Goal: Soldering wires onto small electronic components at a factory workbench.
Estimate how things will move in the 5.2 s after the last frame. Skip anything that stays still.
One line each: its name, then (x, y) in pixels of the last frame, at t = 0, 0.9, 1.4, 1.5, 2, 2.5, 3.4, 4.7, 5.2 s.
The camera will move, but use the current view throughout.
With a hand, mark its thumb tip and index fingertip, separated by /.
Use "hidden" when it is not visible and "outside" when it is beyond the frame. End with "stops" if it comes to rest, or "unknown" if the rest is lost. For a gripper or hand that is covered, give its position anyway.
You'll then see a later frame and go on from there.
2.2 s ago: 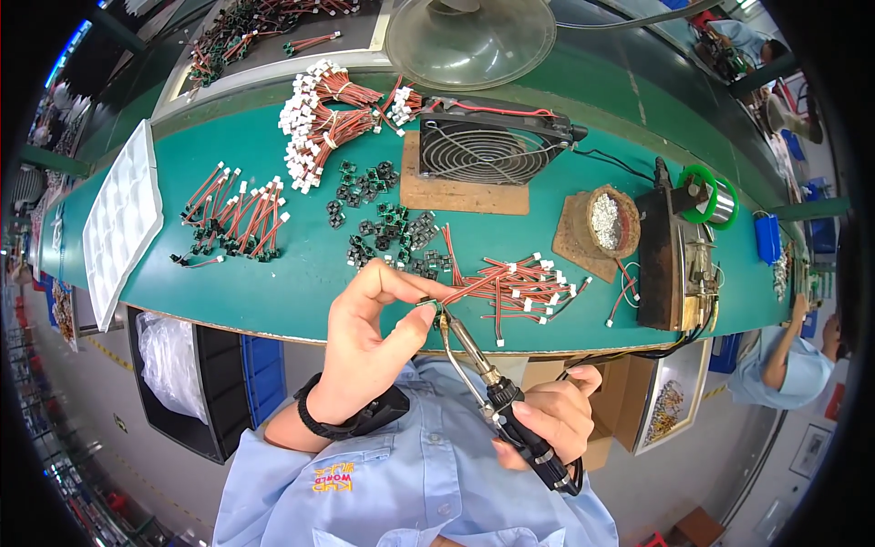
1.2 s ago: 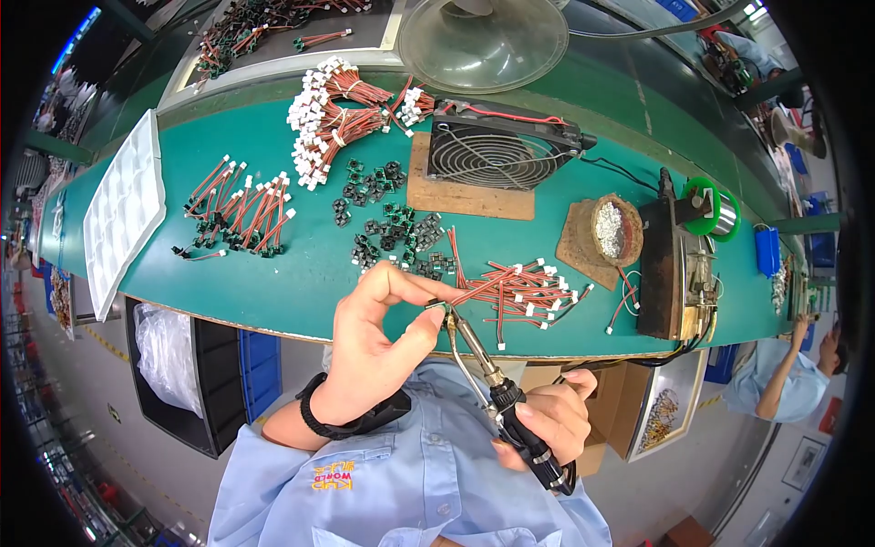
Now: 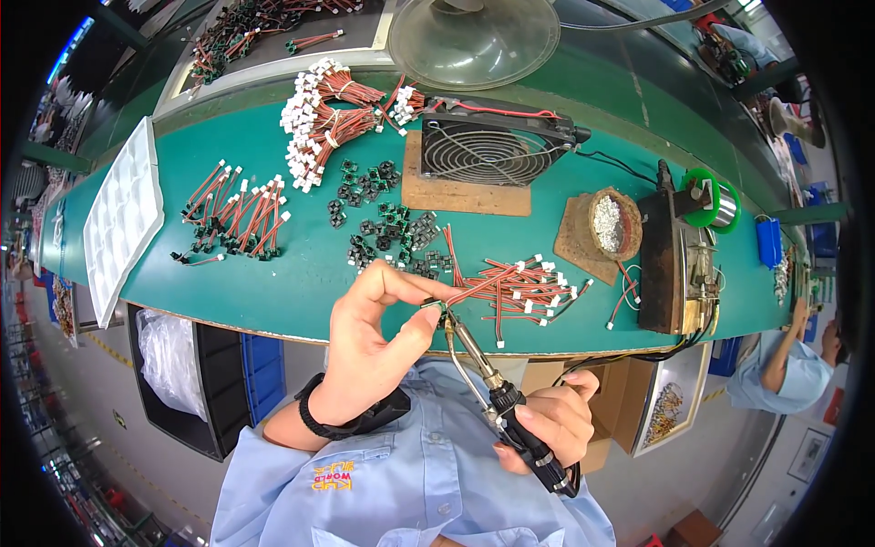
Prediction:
black soldering iron with solder feed tube: (507, 402) (539, 310) (532, 283) (540, 278) (569, 310) (545, 309) (527, 305) (515, 305) (520, 301)
small green circuit board with red wire: hidden (364, 291) (373, 295) (379, 295) hidden hidden (449, 345) (446, 343) (454, 342)
red and black wire with white connector: hidden hidden hidden hidden (519, 350) (497, 355) (486, 369) stops
right hand: (491, 445)/(520, 407) (507, 321)/(527, 310) (506, 310)/(513, 294) (513, 306)/(521, 291) (510, 350)/(555, 333) (484, 355)/(520, 342) (469, 369)/(512, 353) (466, 372)/(497, 351) (471, 369)/(505, 345)

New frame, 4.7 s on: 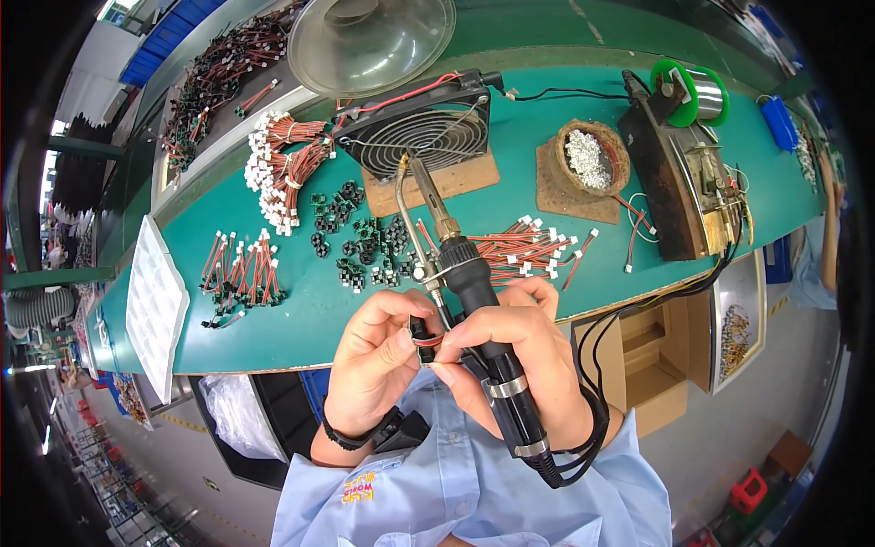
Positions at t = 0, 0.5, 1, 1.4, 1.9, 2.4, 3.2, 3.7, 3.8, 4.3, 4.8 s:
black soldering iron with solder feed tube: (472, 284) (477, 278) (525, 259) (539, 354) (509, 379) (511, 379) (515, 375) (517, 381) (518, 381) (605, 307) (566, 281)
small green circuit board with red wire: (421, 339) (426, 337) (414, 338) (367, 292) (374, 292) (382, 293) (387, 295) (385, 297) (385, 296) (375, 300) (263, 292)
red and black wire with white connector: (453, 361) (457, 354) (463, 340) (414, 271) (416, 263) (420, 262) (427, 261) (427, 261) (427, 261) (437, 274) (289, 261)
left hand: (403, 340)/(416, 314) (408, 341)/(416, 311) (412, 343)/(415, 324) (376, 300)/(372, 296) (382, 299)/(378, 294) (394, 303)/(381, 300) (396, 305)/(387, 304) (394, 306)/(385, 310) (393, 306)/(385, 309) (378, 305)/(382, 302) (260, 301)/(258, 291)
right hand: (447, 364)/(452, 338) (453, 360)/(460, 330) (459, 354)/(492, 299) (511, 408)/(547, 360) (503, 413)/(503, 387) (504, 414)/(508, 385) (508, 413)/(514, 386) (510, 415)/(516, 389) (509, 420)/(519, 389) (582, 345)/(613, 308) (547, 301)/(549, 285)

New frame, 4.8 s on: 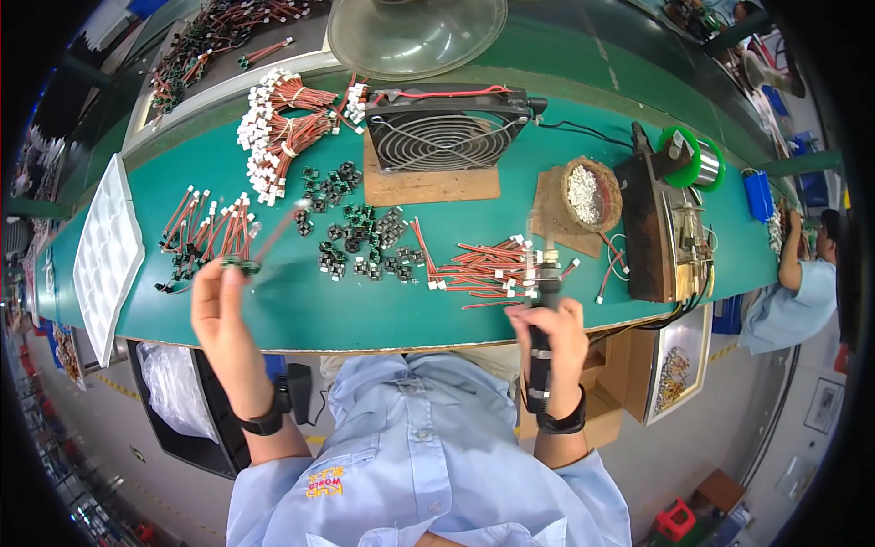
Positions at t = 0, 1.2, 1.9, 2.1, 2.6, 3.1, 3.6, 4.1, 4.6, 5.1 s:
black soldering iron with solder feed tube: (545, 304) (516, 307) (537, 298) (543, 297) (539, 291) (524, 290) (509, 287) stops
red and black wire with white connector: (276, 235) (247, 243) stops
small green circuit board: hidden hidden (404, 275) (402, 282) (424, 324) (444, 359) (436, 359) (436, 361) (437, 365) (442, 369)
red and black wire with white connector: (492, 305) (473, 354) (495, 345) (497, 342) (491, 343) (473, 366) (468, 367) (469, 367) (472, 369) (478, 368)
left hand: (232, 274)/(231, 262) (449, 355)/(449, 352) (408, 301)/(405, 289) (404, 293)/(399, 280) (417, 329)/(418, 304) (429, 354)/(450, 327) (421, 353)/(442, 329) (422, 355)/(442, 330) (427, 359)/(441, 337) (427, 368)/(439, 347)
right hand: (524, 319)/(530, 305) (470, 356)/(503, 331) (490, 346)/(517, 321) (496, 343)/(527, 320) (489, 348)/(529, 316) (463, 366)/(515, 330) (449, 370)/(499, 333) (450, 367)/(497, 328) (453, 377)/(496, 329) (465, 376)/(502, 328)

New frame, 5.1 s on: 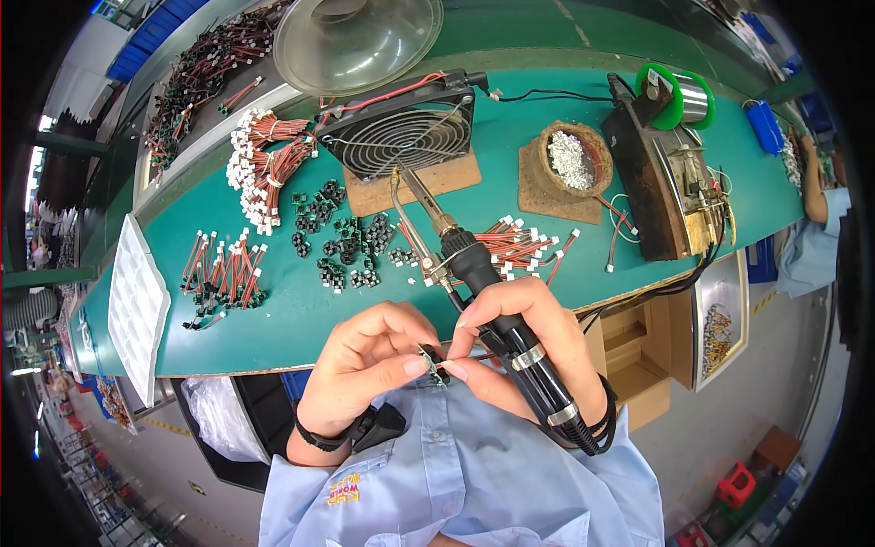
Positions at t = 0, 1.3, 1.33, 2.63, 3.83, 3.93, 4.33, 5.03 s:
black soldering iron with solder feed tube: (479, 275) (503, 383) (503, 383) (505, 381) (589, 311) (611, 290) (567, 347) (503, 385)
small green circuit board: (432, 364) (390, 309) (390, 309) (389, 311) (383, 319) (384, 313) (390, 307) (389, 315)
red and black wire with white connector: (472, 358) (429, 270) (428, 270) (427, 270) (426, 280) (425, 271) (427, 264) (430, 275)
left hand: (417, 364)/(426, 342) (395, 318)/(371, 309) (395, 318)/(371, 309) (398, 320)/(373, 314) (376, 322)/(368, 314) (372, 314)/(364, 307) (384, 307)/(367, 303) (386, 317)/(371, 312)
right hand: (453, 368)/(474, 314) (498, 423)/(499, 400) (498, 422)/(499, 400) (500, 421)/(503, 398) (566, 356)/(601, 305) (581, 303)/(616, 264) (541, 394)/(568, 346) (497, 430)/(506, 392)

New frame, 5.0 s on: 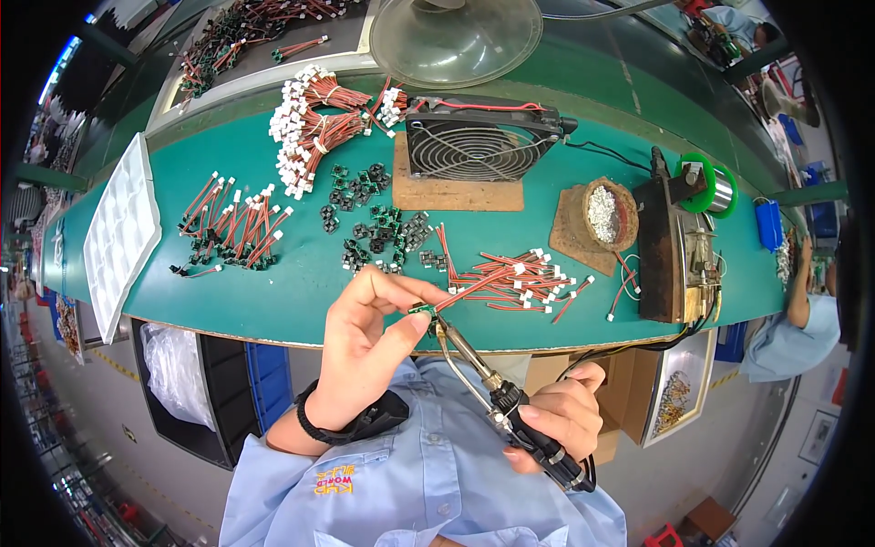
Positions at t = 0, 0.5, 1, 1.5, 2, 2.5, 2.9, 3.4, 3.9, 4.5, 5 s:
black soldering iron with solder feed tube: (511, 402) (518, 407) (605, 320) (518, 292) (532, 309) (513, 327) (533, 318) (555, 301) (531, 294) (522, 307) (519, 307)
small green circuit board: (425, 315) (431, 315) (397, 305) (377, 311) (458, 351) (456, 341) (454, 332) (452, 321) (455, 333) (452, 345) (452, 348)
red and black wire with white connector: (476, 286) (477, 282) (445, 273) (411, 277) (482, 352) (486, 337) (490, 325) (493, 309) (484, 325) (536, 325) (537, 324)
red and black wire with white connector: hidden hidden hidden hidden (490, 365) (480, 358) (493, 358) (508, 352) (492, 360) (484, 376) (486, 379)
left hand: (423, 316)/(407, 308) (430, 323)/(414, 310) (390, 306)/(375, 295) (371, 318)/(358, 300) (460, 356)/(463, 348) (460, 363)/(465, 355) (462, 366)/(471, 362) (451, 336)/(451, 304) (442, 326)/(459, 304) (437, 335)/(460, 321) (436, 338)/(459, 323)
right hand: (496, 443)/(517, 409) (506, 449)/(526, 411) (590, 316)/(606, 300) (516, 324)/(507, 314) (494, 351)/(519, 342) (495, 377)/(500, 357) (495, 361)/(521, 345) (500, 352)/(544, 335) (478, 357)/(527, 337) (463, 379)/(517, 357) (463, 380)/(519, 354)

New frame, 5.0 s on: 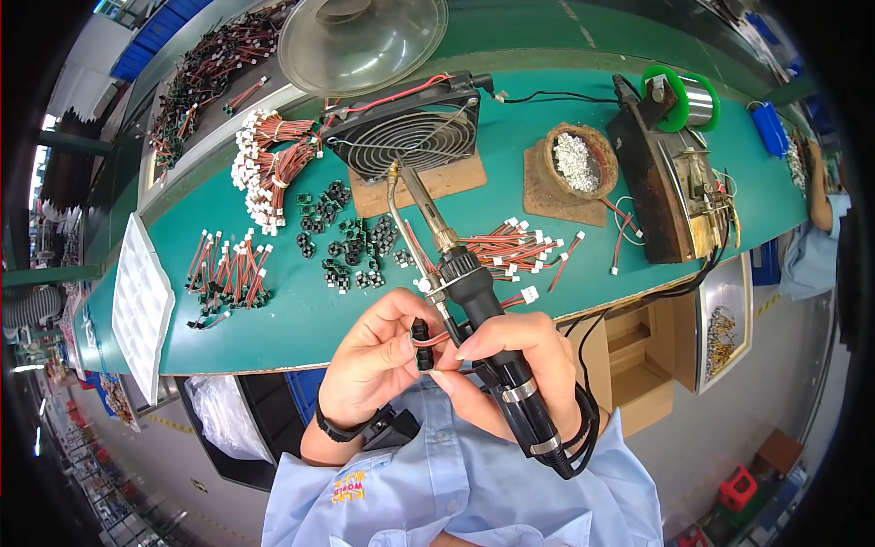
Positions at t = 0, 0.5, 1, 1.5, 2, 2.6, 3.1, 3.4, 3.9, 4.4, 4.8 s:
black soldering iron with solder feed tube: (473, 290) (474, 289) (475, 285) (473, 284) (477, 281) (480, 284) (541, 266) (513, 366) (492, 380) stops
small green circuit board: (422, 345) (423, 345) (424, 344) (422, 345) (426, 347) (428, 351) (409, 325) (370, 293) stops
red and black wire with white connector: (509, 302) (510, 300) (508, 296) (503, 291) (504, 290) (456, 339) (441, 289) (381, 253) (371, 256) stops
red and black wire with white connector: (451, 372) (453, 371) (456, 369) (459, 368) (463, 366) (469, 363) (470, 316) (424, 266) (414, 264) stops
left hand: (401, 338)/(428, 318) (400, 339)/(428, 317) (402, 339)/(426, 316) (403, 345)/(422, 321) (408, 346)/(423, 321) (414, 353)/(425, 326) (407, 329)/(406, 315) (364, 298)/(360, 299) (365, 301)/(357, 304) (376, 304)/(358, 309) (375, 306)/(359, 309)
right hand: (436, 376)/(474, 341) (438, 375)/(477, 340) (441, 372)/(475, 338) (446, 371)/(478, 332) (448, 371)/(479, 331) (449, 378)/(482, 329) (476, 355)/(528, 291) (496, 415)/(516, 377) (488, 419)/(493, 391) (492, 416)/(496, 388) (493, 415)/(497, 386)

